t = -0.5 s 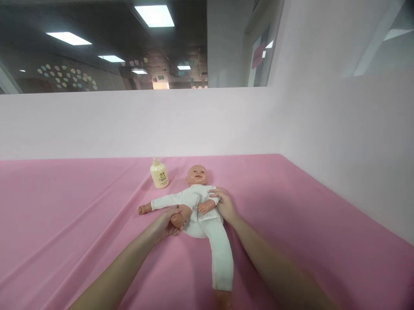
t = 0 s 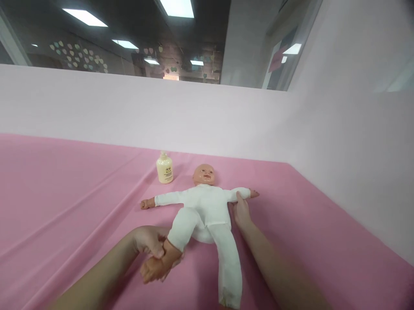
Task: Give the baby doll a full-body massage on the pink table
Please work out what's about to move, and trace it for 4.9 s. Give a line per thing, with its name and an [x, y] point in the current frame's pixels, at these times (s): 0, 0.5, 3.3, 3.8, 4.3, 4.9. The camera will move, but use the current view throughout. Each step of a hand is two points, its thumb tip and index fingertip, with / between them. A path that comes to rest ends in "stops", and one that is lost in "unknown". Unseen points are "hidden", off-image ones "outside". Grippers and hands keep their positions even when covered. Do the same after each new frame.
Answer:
left hand: [159, 259]/[178, 260] [173, 202]/[182, 216] [181, 208]/[187, 224] unknown
right hand: [237, 192]/[237, 188] [225, 197]/[225, 190] [224, 208]/[210, 202] stops

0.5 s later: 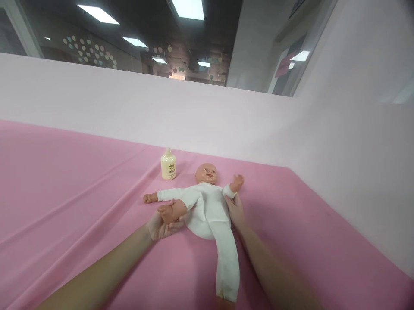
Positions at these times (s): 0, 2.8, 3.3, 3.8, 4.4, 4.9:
left hand: [175, 198]/[184, 212] [182, 203]/[187, 220] unknown
right hand: [226, 196]/[226, 190] [224, 207]/[211, 200] [223, 207]/[210, 201] [225, 208]/[211, 201] [224, 208]/[211, 199] [223, 208]/[212, 197]

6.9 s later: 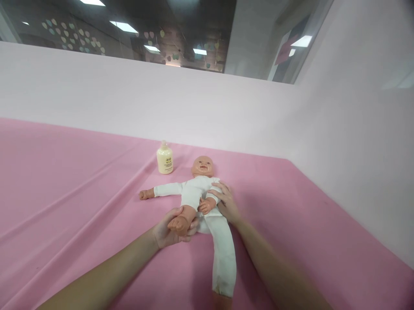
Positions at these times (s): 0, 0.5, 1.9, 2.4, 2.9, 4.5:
left hand: [183, 206]/[192, 221] [182, 205]/[192, 221] [184, 208]/[196, 221] [184, 208]/[194, 222] [182, 206]/[193, 222] [182, 257]/[201, 260]
right hand: [223, 201]/[208, 193] [223, 201]/[209, 192] [223, 201]/[208, 192] [223, 201]/[208, 193] [223, 200]/[208, 193] [234, 187]/[232, 183]

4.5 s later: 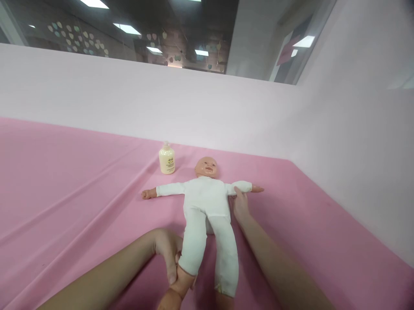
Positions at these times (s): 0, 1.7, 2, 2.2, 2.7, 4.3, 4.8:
right hand: [235, 187]/[234, 183] [220, 197]/[215, 187] [228, 188]/[229, 181] [234, 187]/[233, 182] [221, 196]/[216, 188] unknown

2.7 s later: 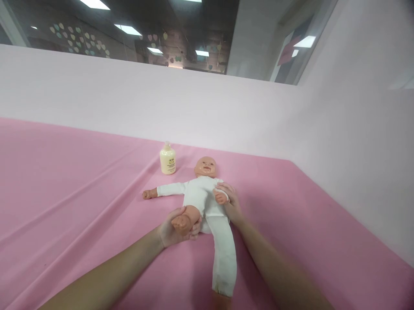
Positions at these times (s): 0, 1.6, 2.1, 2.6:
left hand: [185, 205]/[198, 222] [183, 233]/[193, 246] [180, 240]/[195, 244] [176, 196]/[187, 214]

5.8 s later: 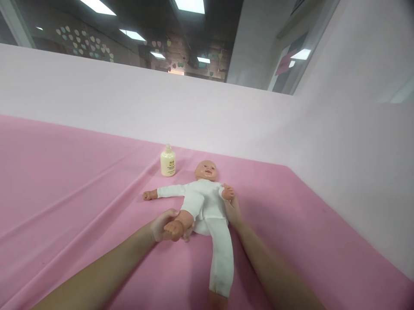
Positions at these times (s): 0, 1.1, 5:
left hand: [178, 212]/[190, 229] [182, 203]/[194, 217] [184, 223]/[188, 239]
right hand: [223, 195]/[223, 187] [223, 202]/[214, 192] [247, 189]/[254, 184]

